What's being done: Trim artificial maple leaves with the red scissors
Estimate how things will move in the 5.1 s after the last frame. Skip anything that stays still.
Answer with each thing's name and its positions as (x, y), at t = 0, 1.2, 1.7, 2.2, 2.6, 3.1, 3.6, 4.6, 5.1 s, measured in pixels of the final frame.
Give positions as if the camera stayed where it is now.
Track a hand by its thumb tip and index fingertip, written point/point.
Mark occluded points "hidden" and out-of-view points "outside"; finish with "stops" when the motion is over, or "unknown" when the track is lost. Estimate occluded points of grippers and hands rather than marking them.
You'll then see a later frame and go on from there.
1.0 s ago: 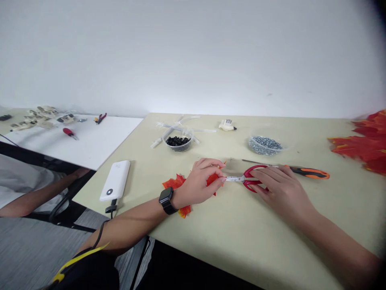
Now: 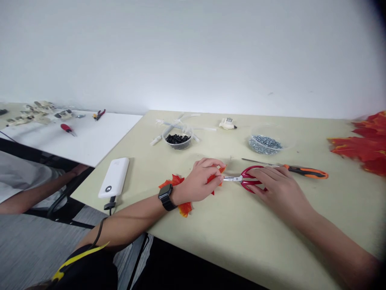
right hand: (248, 179)/(248, 176) (247, 181)/(246, 178) (246, 182)/(246, 180) (245, 183)/(245, 180) stops

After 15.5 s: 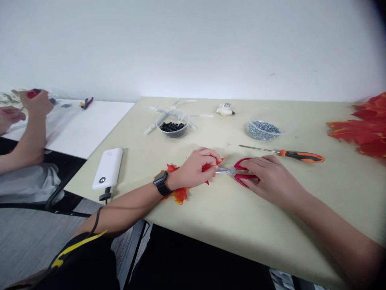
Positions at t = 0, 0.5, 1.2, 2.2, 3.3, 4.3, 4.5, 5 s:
red-handled scissors: (235, 172) (235, 172) (235, 171) (236, 172) (238, 169) (239, 166) (240, 165) (243, 163)
artificial maple leaf sprig: (192, 176) (192, 176) (192, 176) (192, 176) (193, 177) (188, 172) (188, 170) (189, 168)
left hand: (217, 167)/(212, 176) (217, 167)/(212, 176) (216, 167)/(212, 176) (217, 167)/(212, 176) (215, 163)/(221, 168) (215, 158)/(218, 159) (213, 154)/(215, 156) (212, 151)/(214, 154)
right hand: (241, 174)/(240, 170) (241, 173)/(240, 170) (241, 172)/(240, 170) (241, 172)/(240, 170) (243, 172)/(242, 167) (244, 171)/(242, 166) (245, 170)/(243, 166) (248, 168)/(245, 163)

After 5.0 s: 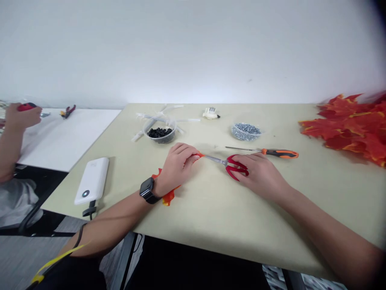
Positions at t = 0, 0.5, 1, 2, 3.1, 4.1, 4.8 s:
red-handled scissors: (228, 164) (230, 163) (226, 171) (230, 169) (240, 169) stops
artificial maple leaf sprig: (177, 173) (176, 171) (179, 170) (182, 172) (232, 180) (243, 160) (240, 154)
left hand: (198, 155)/(201, 158) (194, 151)/(197, 154) (199, 156)/(202, 157) (202, 161)/(204, 163) (216, 200)/(218, 197) (210, 183)/(221, 180) (216, 174)/(222, 172)
right hand: (233, 168)/(230, 164) (234, 167)/(232, 164) (231, 174)/(226, 173) (235, 174)/(225, 172) (231, 166)/(234, 158) (255, 153)/(246, 148) (252, 160)/(249, 149)

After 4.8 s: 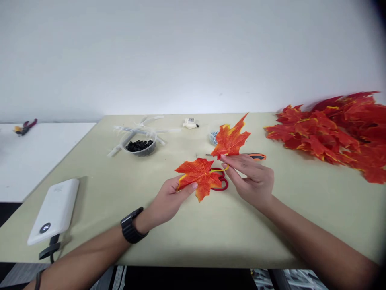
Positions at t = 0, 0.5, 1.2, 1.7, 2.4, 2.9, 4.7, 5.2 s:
artificial maple leaf sprig: (215, 162) (208, 164) (202, 171) (200, 190) (205, 189) (203, 187) (384, 156) (380, 159)
left hand: (196, 183)/(203, 181) (192, 177)/(194, 177) (196, 184)/(194, 168) (193, 187)/(192, 164) (210, 231)/(209, 173) (197, 201)/(201, 175) (194, 178)/(190, 169) (194, 178)/(193, 173)
right hand: (227, 167)/(221, 158) (216, 177)/(211, 165) (219, 173)/(212, 171) (219, 175)/(214, 181) (221, 168)/(218, 173) (216, 166)/(220, 176) outside outside

